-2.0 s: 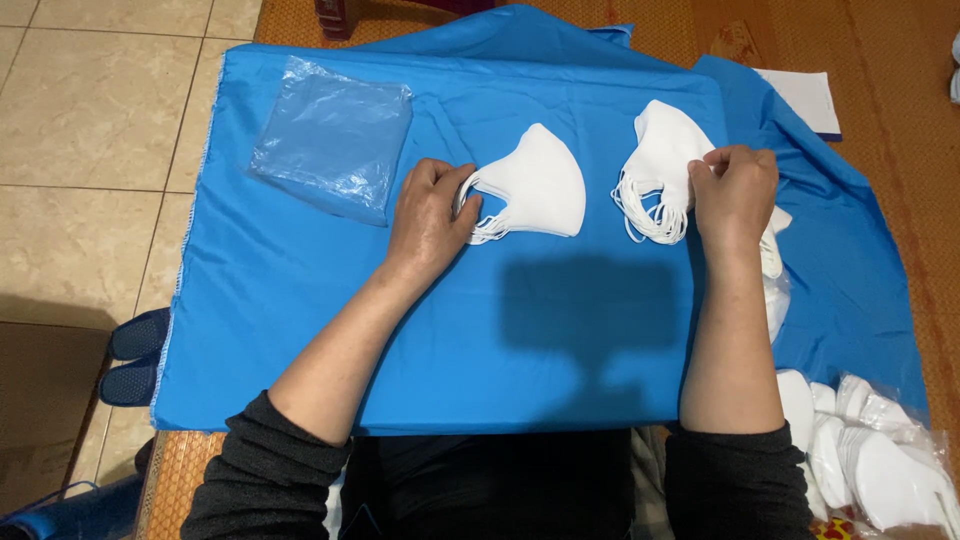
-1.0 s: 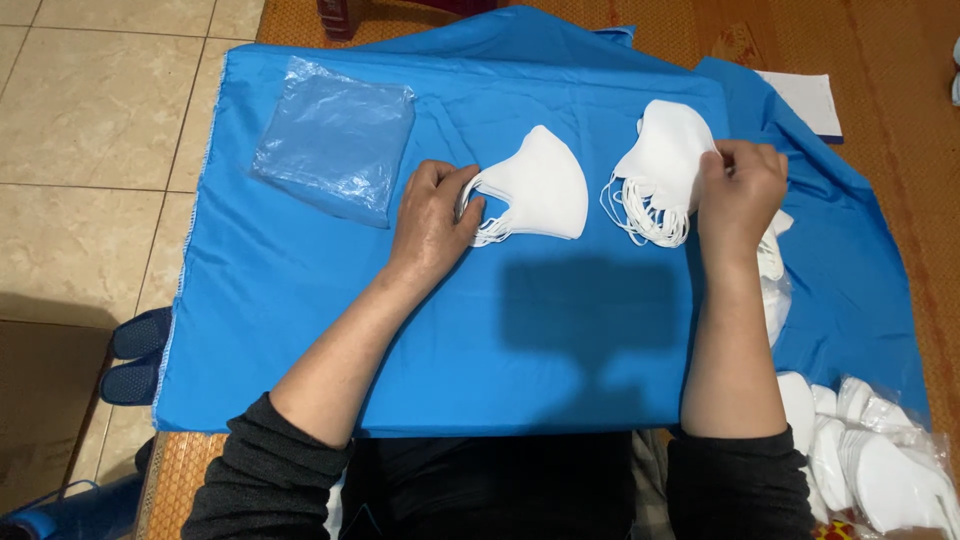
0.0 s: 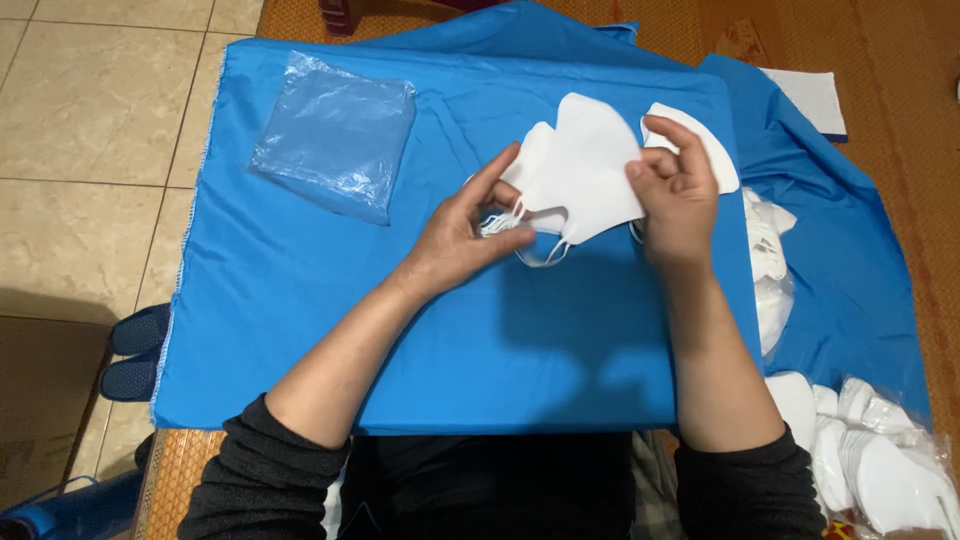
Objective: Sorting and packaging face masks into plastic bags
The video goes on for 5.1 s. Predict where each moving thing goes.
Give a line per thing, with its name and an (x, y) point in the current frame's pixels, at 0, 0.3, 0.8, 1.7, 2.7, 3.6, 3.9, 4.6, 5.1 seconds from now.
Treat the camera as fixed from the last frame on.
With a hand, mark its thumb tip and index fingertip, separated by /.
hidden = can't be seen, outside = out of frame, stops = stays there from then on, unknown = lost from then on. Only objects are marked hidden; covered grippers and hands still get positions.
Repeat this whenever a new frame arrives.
white face mask: (585, 168) (551, 172) (540, 181) stops
white face mask: (702, 145) (702, 145) (702, 145) (677, 147) (677, 144) (680, 141) (675, 148) (669, 151) (650, 147)
left hand: (529, 236)/(512, 144) (480, 188)/(476, 135) (479, 193)/(478, 158) (481, 199)/(477, 159) (481, 197)/(478, 161) (482, 199)/(480, 161) (483, 198)/(479, 156) (486, 199)/(484, 163) (509, 199)/(488, 143)
right hand: (633, 163)/(653, 124) (591, 177)/(590, 146) (577, 183)/(566, 169) (691, 167)/(722, 135) (692, 173)/(716, 144) (692, 171)/(724, 123) (709, 154)/(717, 142) (702, 143)/(701, 140) (671, 152)/(665, 148)

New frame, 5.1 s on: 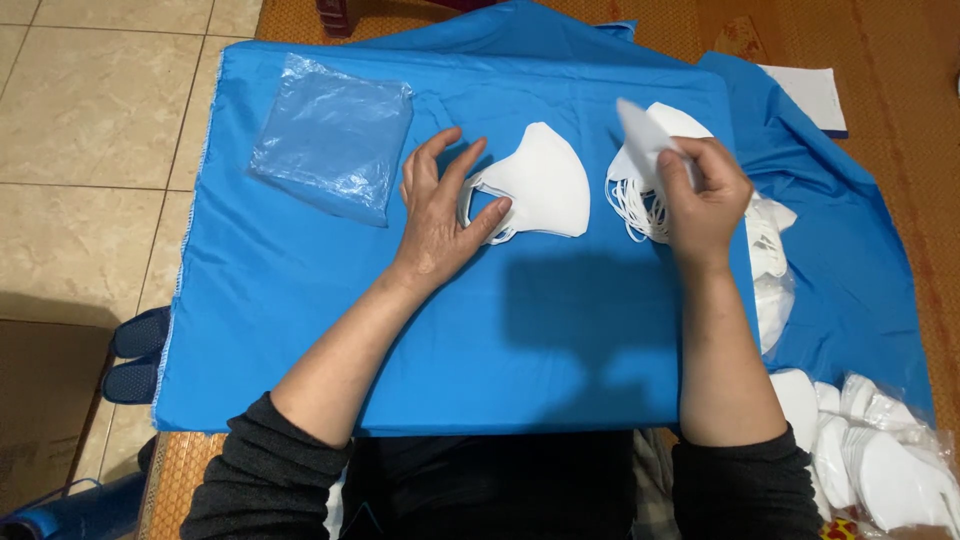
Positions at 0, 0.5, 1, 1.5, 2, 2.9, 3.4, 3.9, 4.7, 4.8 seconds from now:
white face mask: (648, 145) (592, 165) (551, 172) (539, 179) (545, 181) (545, 181) (545, 181) hidden hidden hidden
white face mask: hidden (685, 151) (685, 151) (685, 151) (685, 151) (673, 144) (644, 139) (562, 168) (539, 182) (540, 181)
left hand: (507, 198)/(485, 143) (545, 259)/(520, 154) (473, 184)/(473, 142) (476, 199)/(475, 163) (481, 198)/(474, 163) (484, 198)/(477, 164) (508, 196)/(484, 132) (484, 189)/(474, 130) (483, 202)/(475, 157) (479, 207)/(475, 164)
right hand: (669, 150)/(663, 146) (647, 169)/(648, 145) (586, 171)/(576, 151) (567, 185)/(563, 172) (703, 159)/(730, 129) (702, 165)/(711, 152) (669, 165)/(692, 114) (600, 173)/(591, 147) (574, 188)/(565, 171) (575, 189)/(567, 172)

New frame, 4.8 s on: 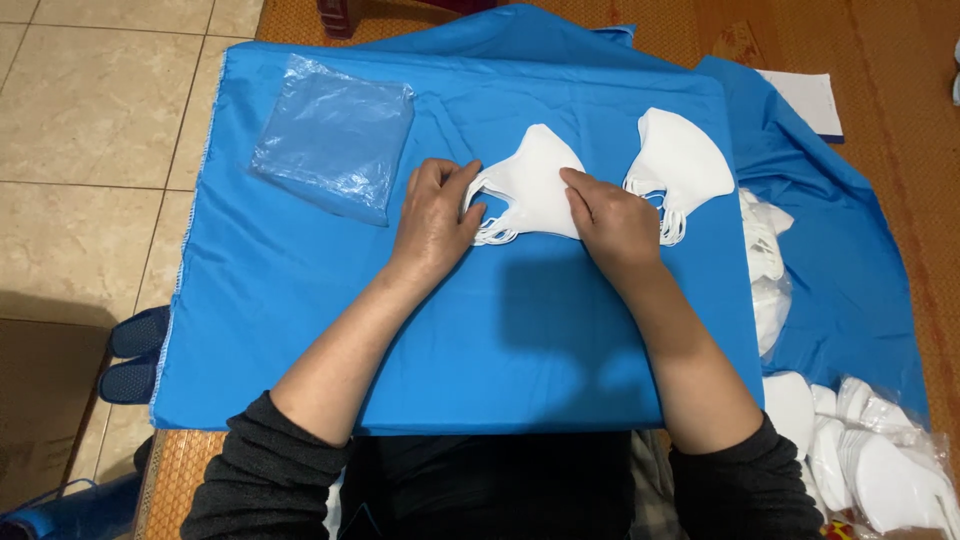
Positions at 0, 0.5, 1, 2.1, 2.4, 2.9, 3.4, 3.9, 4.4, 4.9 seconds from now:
white face mask: (684, 160) (684, 160) (675, 153) (670, 145) (625, 161) (556, 161) (540, 181) stops
left hand: (479, 208)/(475, 165) (487, 203)/(475, 165) (486, 201)/(474, 165) (492, 202)/(476, 162) (524, 219)/(487, 128) (501, 196)/(490, 135) (479, 189)/(479, 152) (478, 207)/(477, 168) (489, 205)/(474, 167) (488, 204)/(475, 166)
right hand: (574, 191)/(567, 174) (703, 160)/(725, 133) (700, 171)/(721, 158) (714, 155)/(716, 157) (666, 159)/(673, 157) (595, 174)/(599, 159) (586, 191)/(574, 173) (584, 197)/(571, 178) (696, 171)/(724, 139) (694, 168)/(714, 153)

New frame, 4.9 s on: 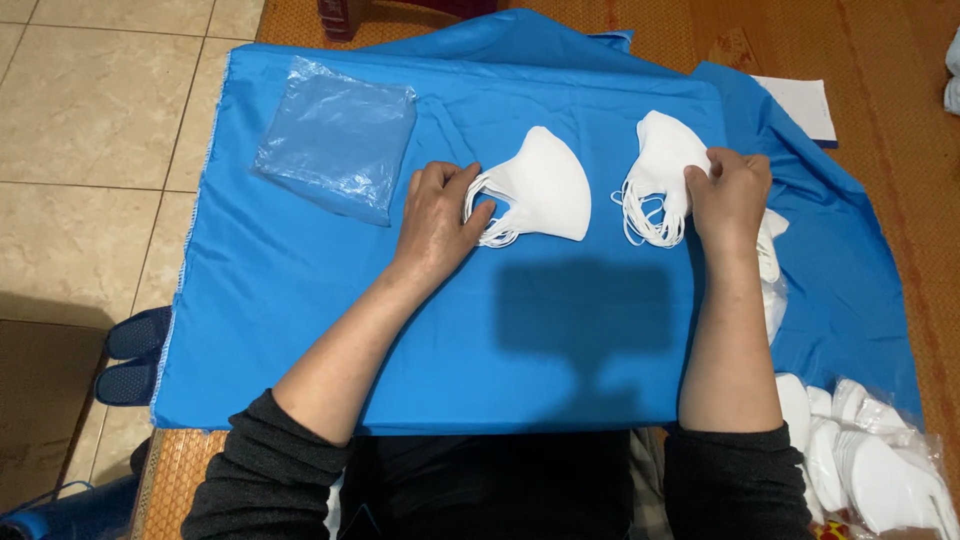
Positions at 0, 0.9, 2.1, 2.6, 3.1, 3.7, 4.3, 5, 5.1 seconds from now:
white face mask: (670, 156) (673, 139) (540, 184) stops
white face mask: hidden hidden (675, 160) (675, 160) (675, 160) (666, 156) (637, 156) (553, 167) (548, 171)
left hand: (488, 205)/(476, 168) (500, 200)/(479, 152) (481, 192)/(481, 152) (487, 207)/(477, 166) (488, 203)/(475, 166) (489, 203)/(478, 165) (508, 207)/(494, 160) (506, 199)/(503, 148) (499, 195)/(496, 148)
right hand: (691, 172)/(711, 157) (694, 155)/(731, 108) (583, 192)/(573, 168) (605, 180)/(603, 158) (692, 175)/(716, 158) (690, 175)/(705, 173) (673, 160)/(691, 159) (600, 178)/(616, 164) (597, 176)/(605, 163)

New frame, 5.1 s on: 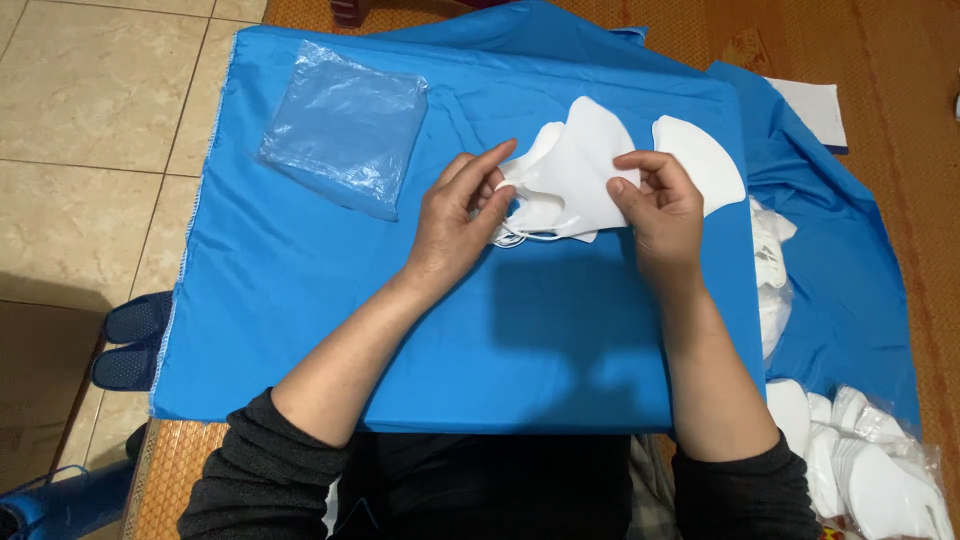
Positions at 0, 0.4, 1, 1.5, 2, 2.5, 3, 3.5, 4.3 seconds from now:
white face mask: (703, 158) (703, 158) (703, 158) (703, 158) (687, 160) (657, 158) (591, 191) (573, 177) (558, 181)
left hand: (512, 191)/(511, 143) (489, 179)/(499, 146) (496, 204)/(491, 163) (500, 200)/(490, 163) (502, 202)/(492, 161) (525, 208)/(505, 154) (558, 282)/(551, 168) (498, 192)/(500, 148) (496, 201)/(498, 163)
right hand: (612, 175)/(621, 162) (600, 179)/(594, 162) (611, 176)/(611, 152) (711, 177)/(731, 165) (706, 177)/(717, 179) (689, 166)/(706, 165) (617, 192)/(634, 188) (607, 186)/(605, 166) (591, 189)/(587, 168)

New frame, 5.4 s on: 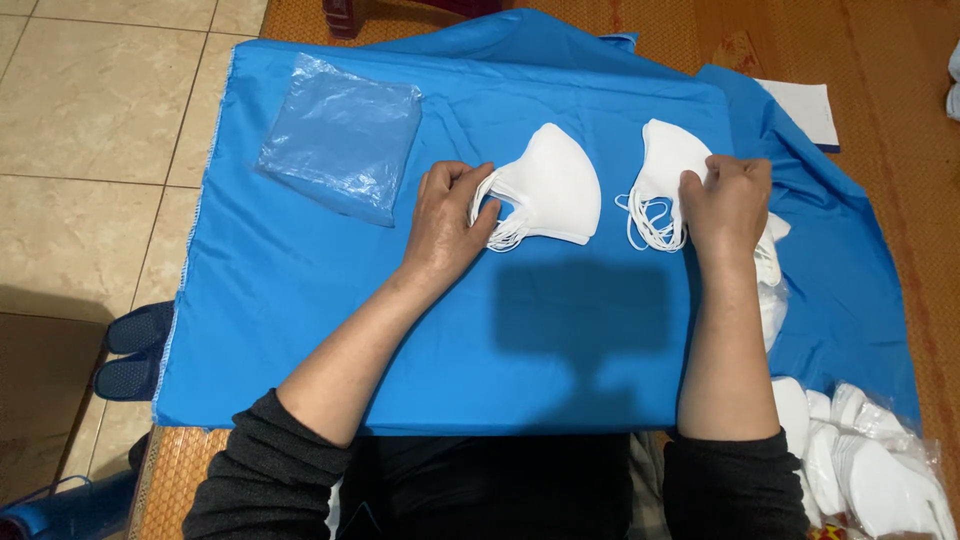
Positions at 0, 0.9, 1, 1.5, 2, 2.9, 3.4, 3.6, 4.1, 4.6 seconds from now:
white face mask: (672, 162) (670, 159) (669, 159) (648, 154) (583, 176) (550, 183) stops
left hand: (492, 204)/(490, 169) (493, 204)/(490, 168) (494, 205)/(489, 168) (527, 214)/(509, 149) (533, 226)/(535, 158) (481, 192)/(488, 157) (489, 209)/(483, 165) stops
right hand: (687, 179)/(710, 166) (695, 175)/(704, 180) (697, 177)/(705, 181) (678, 167)/(695, 163) (619, 194)/(629, 161) (585, 194)/(581, 168) (579, 194)/(578, 172) (633, 172)/(638, 148) (702, 181)/(723, 163) (700, 181)/(711, 174)

